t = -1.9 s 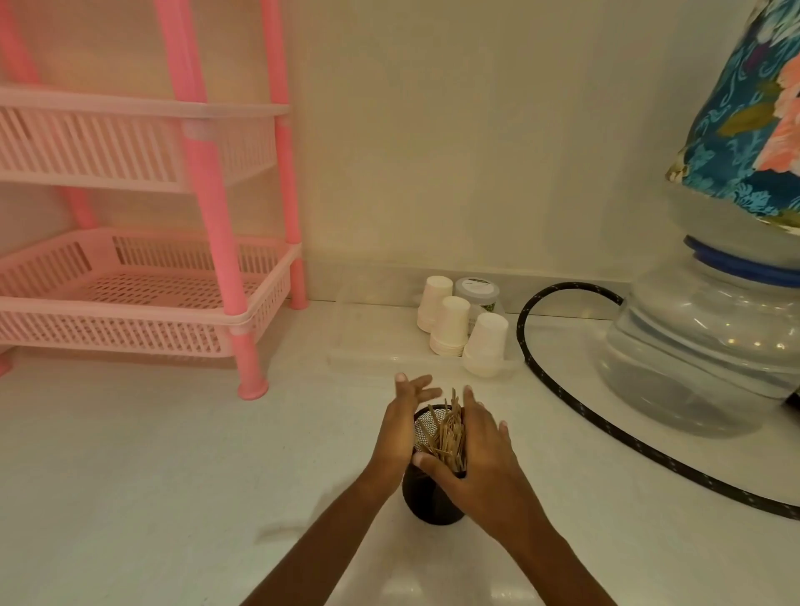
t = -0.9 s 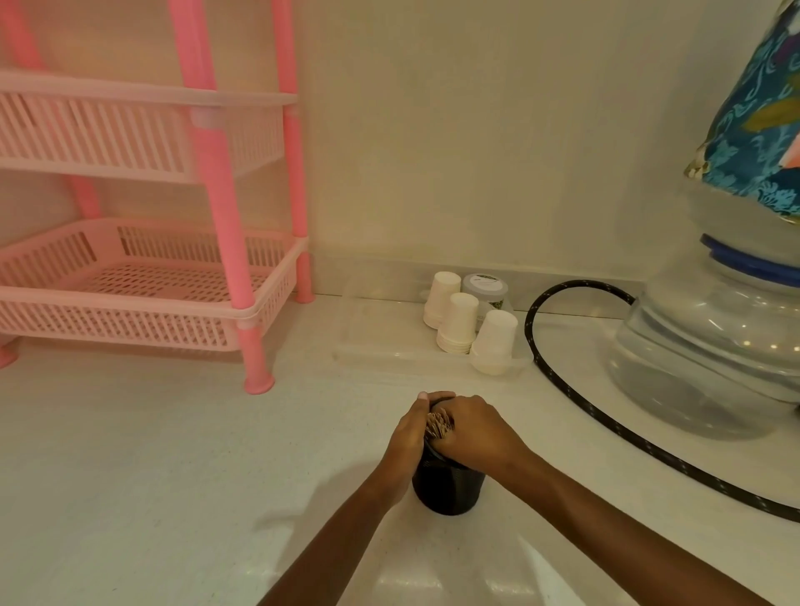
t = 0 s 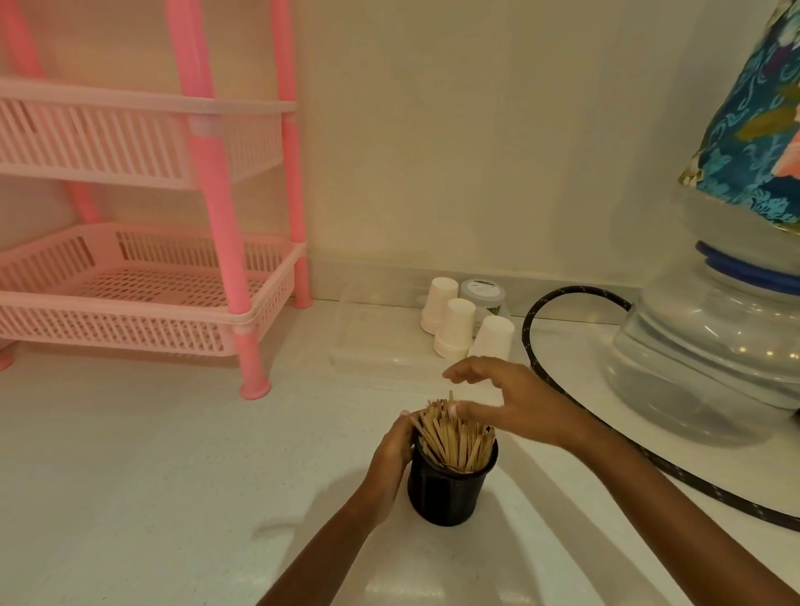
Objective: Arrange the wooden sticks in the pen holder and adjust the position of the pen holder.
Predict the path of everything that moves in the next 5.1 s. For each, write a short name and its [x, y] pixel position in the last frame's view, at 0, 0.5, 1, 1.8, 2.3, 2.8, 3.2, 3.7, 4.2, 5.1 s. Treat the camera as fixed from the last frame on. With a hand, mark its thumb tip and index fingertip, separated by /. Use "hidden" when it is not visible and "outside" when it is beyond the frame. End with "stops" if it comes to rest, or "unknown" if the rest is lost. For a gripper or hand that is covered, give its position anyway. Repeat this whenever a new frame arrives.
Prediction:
black mesh pen holder: [449, 482] [443, 482] [447, 483] [442, 467] [438, 471] [455, 480] [483, 462] [450, 461] [481, 441] [442, 466]
bunch of wooden sticks: [455, 440] [424, 427] [444, 454] [434, 438] [438, 427] [456, 451] [497, 425] [451, 424] [487, 398] [428, 439]
left hand: [409, 418]/[441, 419] [430, 489]/[419, 430] [469, 504]/[436, 426] [465, 491]/[438, 428] [467, 487]/[438, 428] [465, 512]/[448, 439] [456, 492]/[437, 428] [472, 507]/[450, 432] [466, 495]/[434, 423] [468, 497]/[423, 430]
right hand: [445, 409]/[437, 372] [422, 428]/[422, 398] [432, 418]/[414, 417] [440, 461]/[431, 414] [438, 434]/[435, 388] [444, 514]/[485, 417] [453, 467]/[502, 401] [404, 468]/[477, 402] [451, 461]/[483, 385] [403, 492]/[448, 409]

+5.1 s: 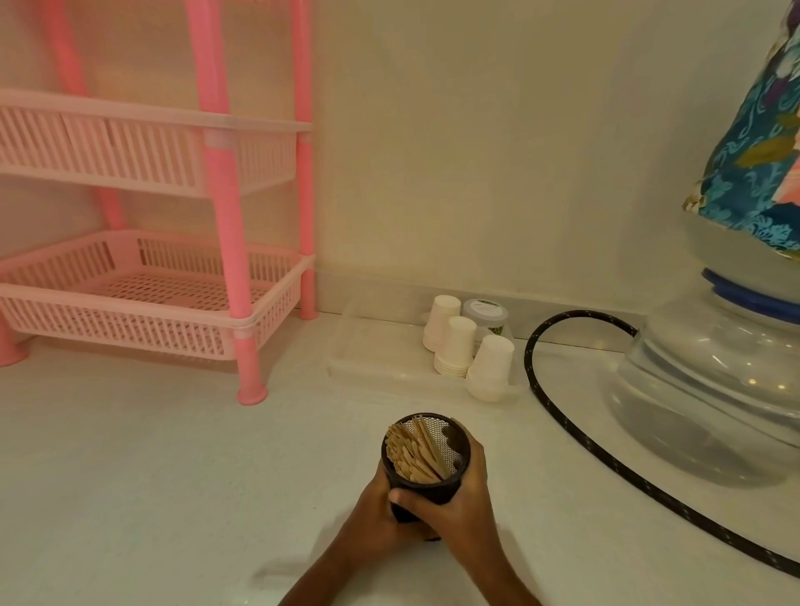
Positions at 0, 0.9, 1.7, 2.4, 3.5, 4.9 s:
black mesh pen holder: [425, 481] [429, 467] [429, 469] [435, 452] [409, 469] [423, 476]
bunch of wooden sticks: [416, 454] [441, 434] [434, 432] [447, 417] [404, 441] [429, 448]
left hand: [452, 516]/[414, 446] [413, 453]/[405, 435] [396, 450]/[400, 433] [407, 441]/[404, 430] [405, 475]/[413, 449] [418, 503]/[389, 427]
right hand: [384, 506]/[437, 424] [398, 478]/[447, 407] [398, 480]/[444, 409] [399, 455]/[446, 404] [373, 492]/[431, 427] [381, 485]/[448, 431]

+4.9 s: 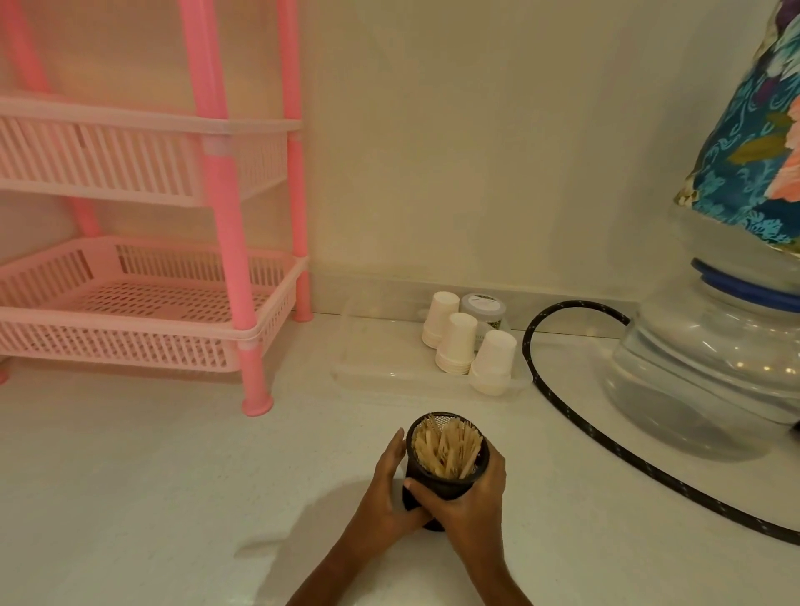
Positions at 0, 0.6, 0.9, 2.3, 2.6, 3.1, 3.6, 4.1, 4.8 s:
black mesh pen holder: [442, 477] [446, 477] [443, 473] [423, 479] [423, 477] [456, 480] [442, 491] stops
bunch of wooden sticks: [446, 449] [453, 447] [447, 446] [423, 451] [425, 449] [463, 450] [443, 460] stops
left hand: [439, 504]/[404, 430] [444, 523]/[418, 442] [444, 519]/[418, 445] [411, 472]/[412, 437] [411, 465]/[413, 436] [381, 460]/[393, 425] [461, 438]/[427, 402] [425, 426]/[425, 403] [421, 428]/[437, 409]
right hand: [403, 490]/[464, 431] [415, 495]/[457, 432] [408, 492]/[454, 428] [395, 502]/[432, 436] [397, 503]/[434, 439] [430, 503]/[468, 436] [430, 492]/[460, 425] [460, 434]/[451, 415] [461, 441]/[449, 412]

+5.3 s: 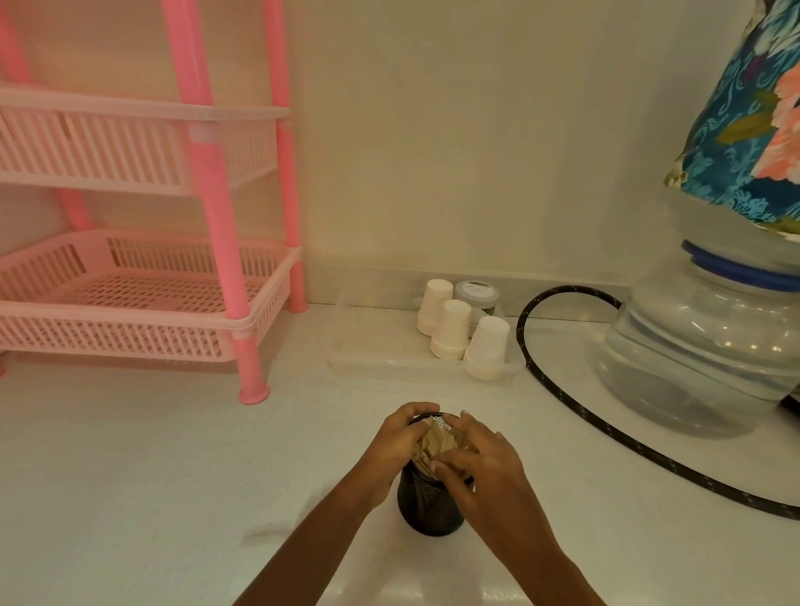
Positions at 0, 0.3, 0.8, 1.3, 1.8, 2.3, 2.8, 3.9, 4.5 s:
black mesh pen holder: [434, 490] [437, 490] [436, 489] [435, 491] [440, 490] [440, 487] [430, 485] [399, 328] [365, 325]
bunch of wooden sticks: [436, 447] [437, 453] [436, 453] [433, 449] [447, 452] [447, 451] [439, 451] [402, 300] [366, 302]
left hand: [424, 421]/[441, 407] [422, 419]/[440, 410] [413, 393]/[446, 409] [421, 426]/[439, 403] [437, 429]/[433, 407] [427, 433]/[438, 421] [453, 412]/[447, 411] [370, 401]/[339, 358] [370, 404]/[340, 375]
right hand: [431, 461]/[427, 450] [427, 430]/[426, 414] [429, 412]/[431, 406] [424, 457]/[425, 381] [453, 428]/[459, 389] [418, 523]/[443, 446] [402, 511]/[438, 435] [372, 346]/[414, 297] [341, 336]/[384, 305]

